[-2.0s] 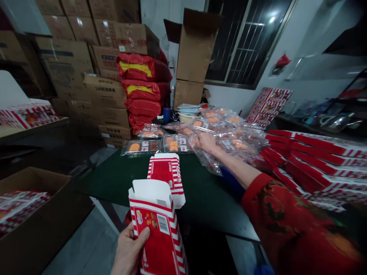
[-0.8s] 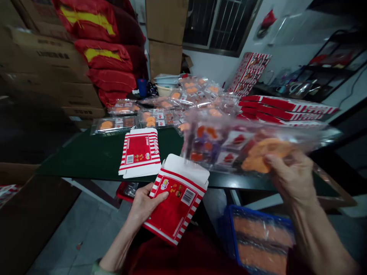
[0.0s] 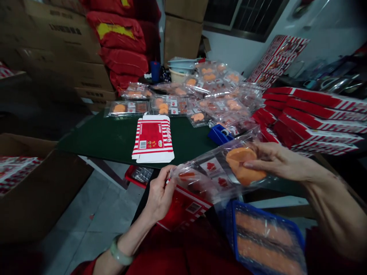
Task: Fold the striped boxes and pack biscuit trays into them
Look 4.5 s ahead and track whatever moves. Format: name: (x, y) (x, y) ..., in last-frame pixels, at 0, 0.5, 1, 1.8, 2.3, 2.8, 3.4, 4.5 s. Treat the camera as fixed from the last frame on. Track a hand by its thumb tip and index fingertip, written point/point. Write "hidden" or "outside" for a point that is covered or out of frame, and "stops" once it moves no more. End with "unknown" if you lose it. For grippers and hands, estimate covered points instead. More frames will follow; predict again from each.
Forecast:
red and white striped box: (183, 206) (187, 201) (175, 197) (178, 207) (176, 202) (177, 202) (181, 201) (181, 202)
clear wrapped biscuit tray: (221, 170) (219, 167) (187, 167) hidden hidden hidden hidden hidden
left hand: (176, 176)/(178, 171) (176, 180)/(179, 180) (174, 178)/(172, 180) (174, 189)/(174, 185) (164, 183)/(162, 182) (162, 179)/(163, 175) (175, 184)/(179, 179) (173, 189)/(180, 185)
right hand: (242, 164)/(247, 165) (237, 160)/(245, 160) (194, 167)/(197, 154) (181, 201)/(182, 190) (199, 182)/(193, 182) (196, 180)/(192, 178) (193, 189)/(191, 180) (200, 193)/(191, 185)

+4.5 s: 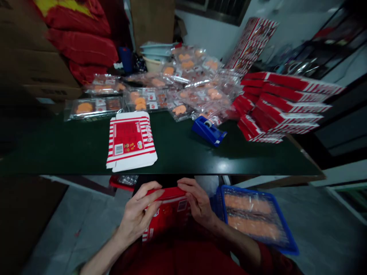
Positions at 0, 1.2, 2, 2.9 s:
red and white striped box: (167, 210) (171, 204) (175, 206) (183, 201)
left hand: (157, 197)/(165, 191) (163, 188)/(157, 180) (181, 208)/(193, 206) (189, 199)/(199, 198)
right hand: (188, 195)/(177, 188) (219, 133)/(217, 134) (193, 190)/(204, 202) (198, 183)/(205, 194)

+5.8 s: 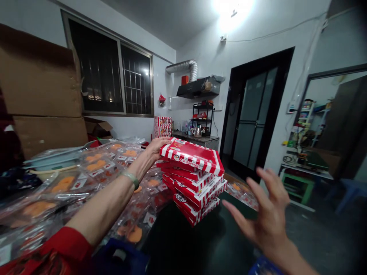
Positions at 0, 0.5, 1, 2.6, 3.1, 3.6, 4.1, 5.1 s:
red and white striped box: (192, 155) (203, 147) (188, 147) (183, 149) (179, 146) (187, 131) (181, 137) (180, 152)
right hand: (226, 216)/(236, 201) (228, 163)/(221, 153) (207, 152)/(200, 147) (198, 153)/(202, 145) (194, 154)/(195, 141) (192, 145)/(192, 144) unknown

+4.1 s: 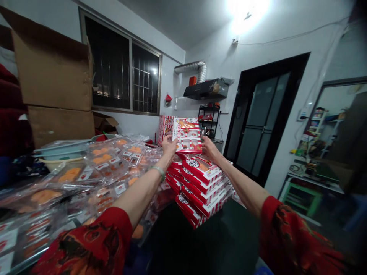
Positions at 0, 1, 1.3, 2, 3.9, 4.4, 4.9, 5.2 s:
red and white striped box: (188, 135) (185, 150) (177, 141) (158, 155) (190, 151) (187, 155) stops
left hand: (176, 135)/(174, 135) (173, 138)/(172, 139) (163, 141)/(163, 139) (148, 181)/(141, 165) (183, 147)/(182, 146) (176, 144)/(174, 142) unknown

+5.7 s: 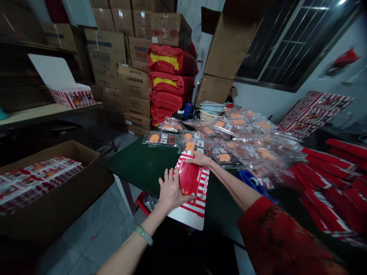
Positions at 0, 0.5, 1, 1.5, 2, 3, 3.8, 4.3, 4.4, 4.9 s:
red and white striped box: (190, 187) (216, 253) (238, 272) (217, 265) (220, 274) (218, 261) (211, 266) (208, 252) (208, 250) (209, 255)
left hand: (192, 194)/(176, 168) (210, 267)/(204, 235) outside/(229, 251) (213, 249)/(205, 224) (204, 231)/(202, 229) (206, 235)/(204, 240) (203, 250)/(213, 239) (200, 227)/(202, 227) (201, 228)/(205, 228) (202, 232)/(205, 232)
right hand: (183, 161)/(189, 161) (209, 229)/(220, 227) outside/(299, 269) (231, 268)/(230, 261) (242, 263)/(247, 243) (244, 255)/(238, 247) (235, 266)/(223, 241) (284, 206)/(277, 201) (285, 195)/(282, 195) (274, 184)/(271, 186)

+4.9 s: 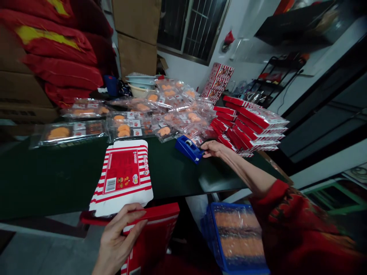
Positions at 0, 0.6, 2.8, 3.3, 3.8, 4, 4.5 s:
red and white striped box: (150, 237) (149, 242) (90, 225) (76, 233) (61, 242) (84, 238) (127, 227)
clear wrapped biscuit tray: (130, 126) (130, 126) (130, 126) (127, 125) (140, 112) (164, 115) (184, 157)
left hand: (143, 219)/(146, 217) (140, 220)/(137, 216) unknown
right hand: (199, 142)/(198, 144) (198, 158)/(197, 160) (93, 210)/(92, 212) (103, 146)/(117, 128) (128, 120)/(131, 114) (152, 113)/(156, 111) (207, 151)/(206, 140)

